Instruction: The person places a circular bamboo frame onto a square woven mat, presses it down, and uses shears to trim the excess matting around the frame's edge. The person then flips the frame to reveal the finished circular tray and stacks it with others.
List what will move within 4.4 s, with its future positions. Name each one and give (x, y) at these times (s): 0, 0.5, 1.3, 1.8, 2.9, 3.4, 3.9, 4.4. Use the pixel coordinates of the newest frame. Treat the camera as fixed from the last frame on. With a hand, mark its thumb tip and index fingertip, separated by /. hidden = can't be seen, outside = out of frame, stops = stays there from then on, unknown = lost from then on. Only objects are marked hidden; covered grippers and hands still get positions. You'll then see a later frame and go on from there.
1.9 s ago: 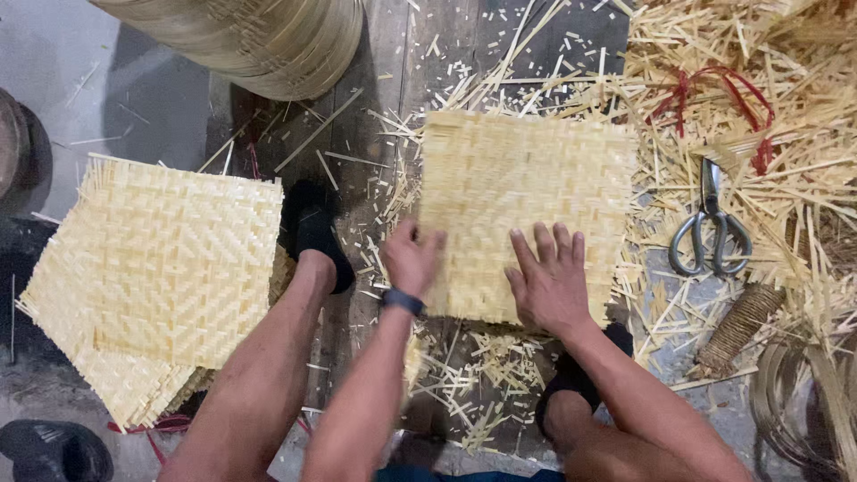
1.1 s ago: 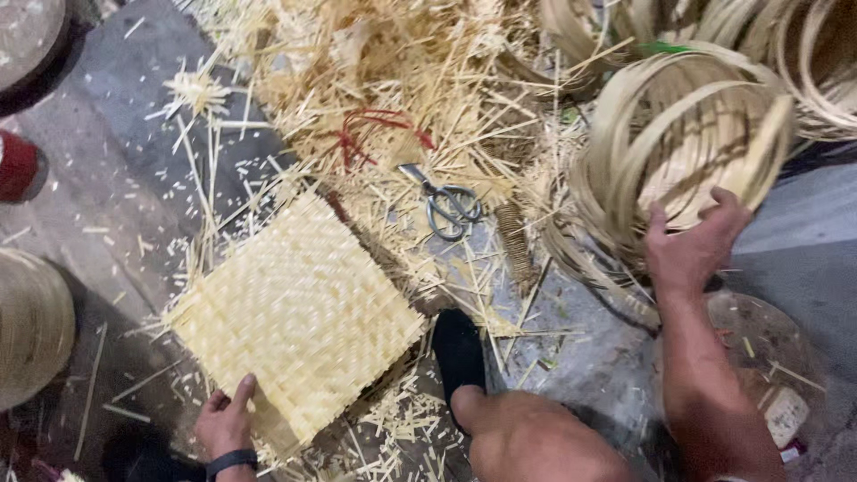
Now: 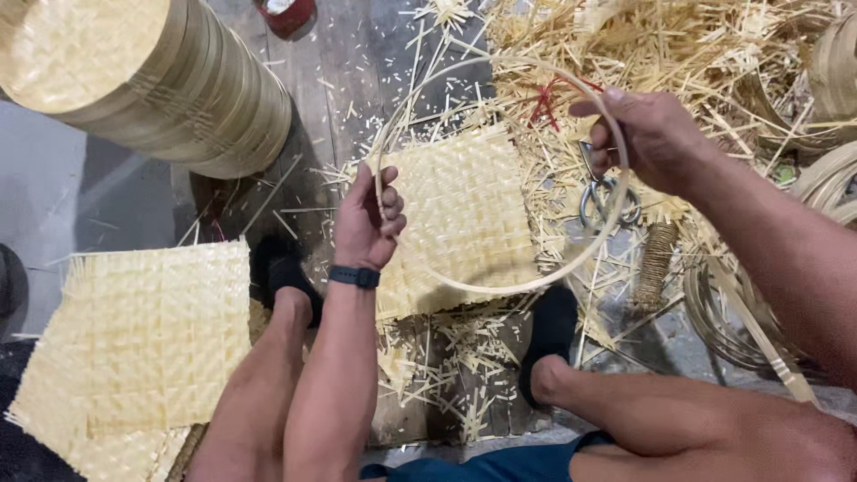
round bamboo hoop: (501, 174) (530, 217) (478, 228) (430, 220) (439, 236) (439, 241) (445, 251) (438, 251)
left hand: (361, 165)/(392, 173) (414, 197)/(418, 223) (364, 177)/(369, 204) (335, 222)/(337, 226) (373, 269)/(367, 262) (374, 255)/(362, 249) (417, 170)/(418, 167) (420, 170)/(418, 163)
right hand: (612, 88)/(583, 118) (585, 103)/(603, 139) (572, 157)/(547, 159) (513, 205)/(515, 193) (499, 218)/(506, 212) (494, 225)/(501, 213) (438, 323)/(421, 268) (436, 307)/(426, 268)

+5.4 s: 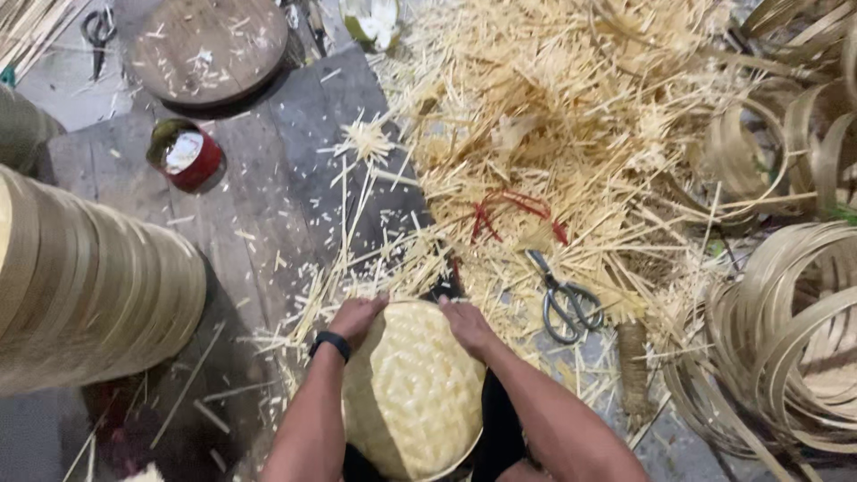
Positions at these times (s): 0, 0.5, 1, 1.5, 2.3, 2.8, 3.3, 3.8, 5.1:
square woven bamboo mat: (412, 382) (410, 379) (425, 288) (388, 394) (410, 399) (411, 418) (413, 413) (414, 396) (419, 404)
round bamboo hoop: (412, 391) (410, 379) (425, 288) (388, 394) (413, 399) (413, 417) (413, 416) (414, 397) (419, 404)
round wooden mold: hidden hidden hidden hidden (411, 397) (413, 419) (411, 418) (416, 397) (420, 404)
large metal shears: (562, 297) (562, 297) (562, 297) (562, 297) (562, 297) (562, 297) (542, 315) (531, 378) (483, 349)
left hand: (386, 295)/(376, 317) (340, 336)/(342, 362) (324, 305)/(319, 308) (300, 413)/(320, 400) (414, 403)/(357, 402) (392, 432)/(373, 398) (451, 391)/(399, 371) (459, 403)/(434, 365) (426, 457)/(461, 408)
right hand: (443, 298)/(448, 320) (456, 293)/(460, 297) (578, 229)/(593, 234) (462, 334)/(453, 349) (434, 385)/(425, 342) (424, 411)/(407, 372) (551, 351)/(563, 326) (532, 393)/(540, 373) (500, 362)/(513, 343)

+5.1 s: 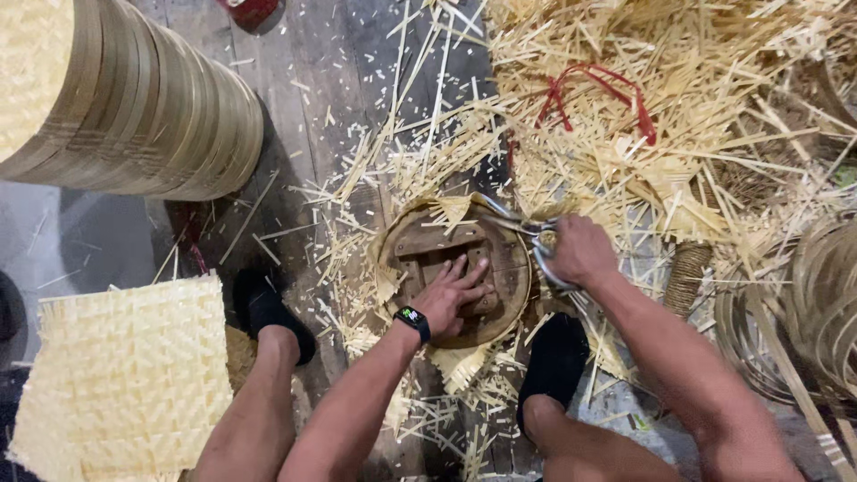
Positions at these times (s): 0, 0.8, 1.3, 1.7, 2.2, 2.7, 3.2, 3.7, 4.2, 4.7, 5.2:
left hand: (451, 321)/(493, 286) (495, 307)/(468, 259) (466, 312)/(473, 267) (447, 323)/(472, 281) (497, 320)/(470, 254) (473, 332)/(475, 266) (516, 278)/(453, 255) (497, 309)/(460, 258) (487, 335)/(479, 270) (455, 351)/(474, 286) (437, 358)/(473, 303)
right hand: (545, 251)/(564, 235) (538, 249)/(560, 221) (547, 248)/(563, 238) (560, 235)/(569, 228) (553, 252)/(575, 237) (551, 253)/(578, 242) (541, 252)/(571, 234) (532, 245)/(555, 224) (541, 241)/(560, 222) (553, 240)/(570, 225) (563, 237)/(566, 221)

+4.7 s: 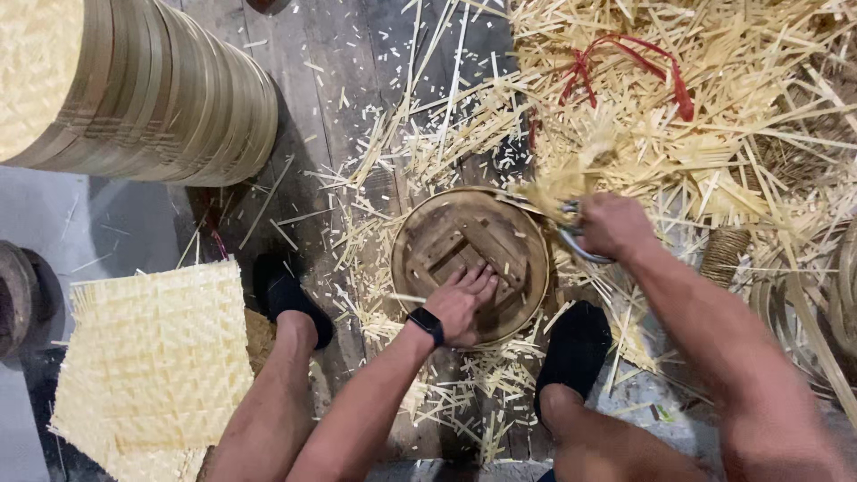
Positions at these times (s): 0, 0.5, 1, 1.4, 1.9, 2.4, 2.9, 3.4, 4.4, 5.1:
square woven bamboo mat: (470, 268) (475, 272) (472, 275) (470, 277) (461, 279) (476, 281) (477, 285) (469, 286) (471, 251) (459, 220)
round bamboo hoop: (470, 268) (475, 272) (472, 275) (470, 277) (461, 279) (476, 281) (477, 285) (469, 286) (471, 251) (459, 220)
round wooden mold: (470, 268) (475, 272) (472, 275) (470, 277) (461, 279) (476, 284) (477, 285) (469, 287) (470, 253) (476, 237)
large metal shears: (556, 217) (558, 216) (531, 208) (664, 199) (715, 103) (620, 206) stops
red plastic string: (627, 54) (627, 54) (627, 54) (627, 54) (609, 32) (572, 25) stops
left hand: (471, 340)/(491, 276) (453, 346)/(490, 292) (454, 348)/(492, 295) (454, 351)/(489, 297) (468, 328)/(478, 307) (491, 200)/(481, 200) (503, 206)/(488, 208) (411, 239)/(401, 244) (433, 310)/(434, 315) (418, 287)/(403, 264)
right hand: (573, 229)/(592, 214) (584, 226)/(588, 210) (544, 220)/(563, 206) (640, 207)/(663, 213) (685, 124)/(701, 139) (583, 248)/(591, 243) (550, 263)/(557, 265) (540, 278)/(547, 282) (546, 261)/(551, 259) (500, 221)/(478, 224)

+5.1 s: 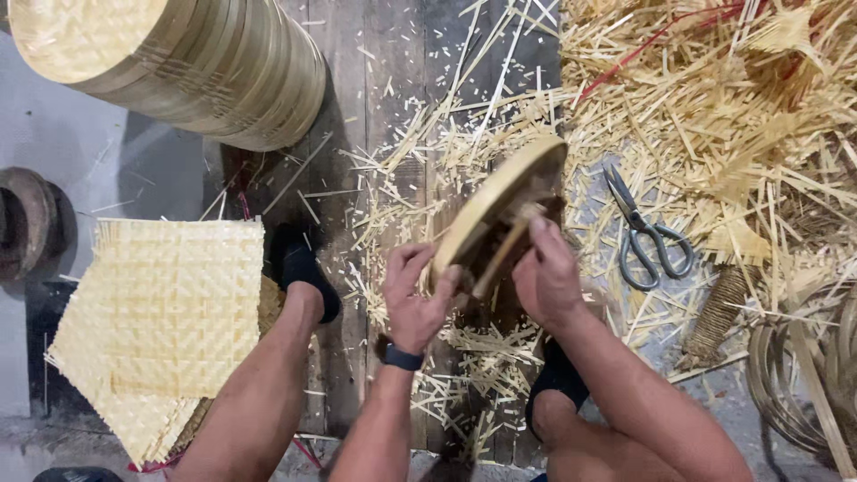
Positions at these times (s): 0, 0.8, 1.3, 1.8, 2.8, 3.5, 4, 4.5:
square woven bamboo mat: (495, 214) (434, 226) (469, 234) (476, 103) outside (46, 61) (86, 89) (86, 89)
round bamboo hoop: (495, 214) (434, 226) (469, 234) (476, 103) outside (48, 63) (88, 92) (88, 92)
round wooden mold: (512, 230) (499, 266) (494, 262) (489, 258) (489, 258) (489, 258) hidden hidden
square woven bamboo mat: (178, 308) (178, 308) (178, 308) (178, 308) (178, 308) (135, 286) (512, 267) (500, 256)
left hand: (450, 269)/(438, 246) (341, 196)/(352, 212) (573, 236)/(535, 203) (412, 206)/(415, 205) (152, 124)/(105, 42) (172, 335)/(171, 325) (490, 348)/(498, 322) (428, 270)/(420, 268)
right hand: (537, 217)/(513, 220) (574, 286)/(554, 285) (559, 318)/(564, 328) (561, 315)/(563, 322) (560, 320)/(565, 330) (562, 315)/(566, 318) (587, 277)/(592, 274) (567, 274)/(594, 249)

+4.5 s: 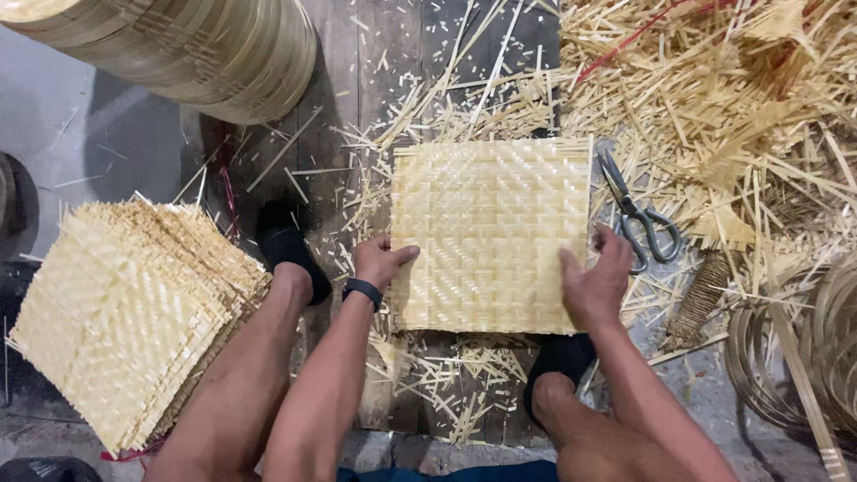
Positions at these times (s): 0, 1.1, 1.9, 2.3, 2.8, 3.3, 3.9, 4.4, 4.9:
square woven bamboo mat: (491, 237) (485, 252) (497, 255) stops
round bamboo hoop: hidden hidden outside outside outside (617, 297) (575, 223) (519, 209) (496, 243)
left hand: (415, 252)/(406, 251) (415, 264)/(404, 260) (401, 243)/(377, 248) (390, 231)/(337, 196) (515, 227)/(515, 196) (467, 215)/(479, 239) (419, 223)/(435, 253) (391, 215)/(398, 202) (421, 249)/(411, 237)
right hand: (558, 256)/(585, 232) (484, 296)/(486, 257) outside outside outside (821, 229)/(790, 276) (764, 220)/(723, 255) (643, 225)/(654, 198) (579, 245)/(586, 234)

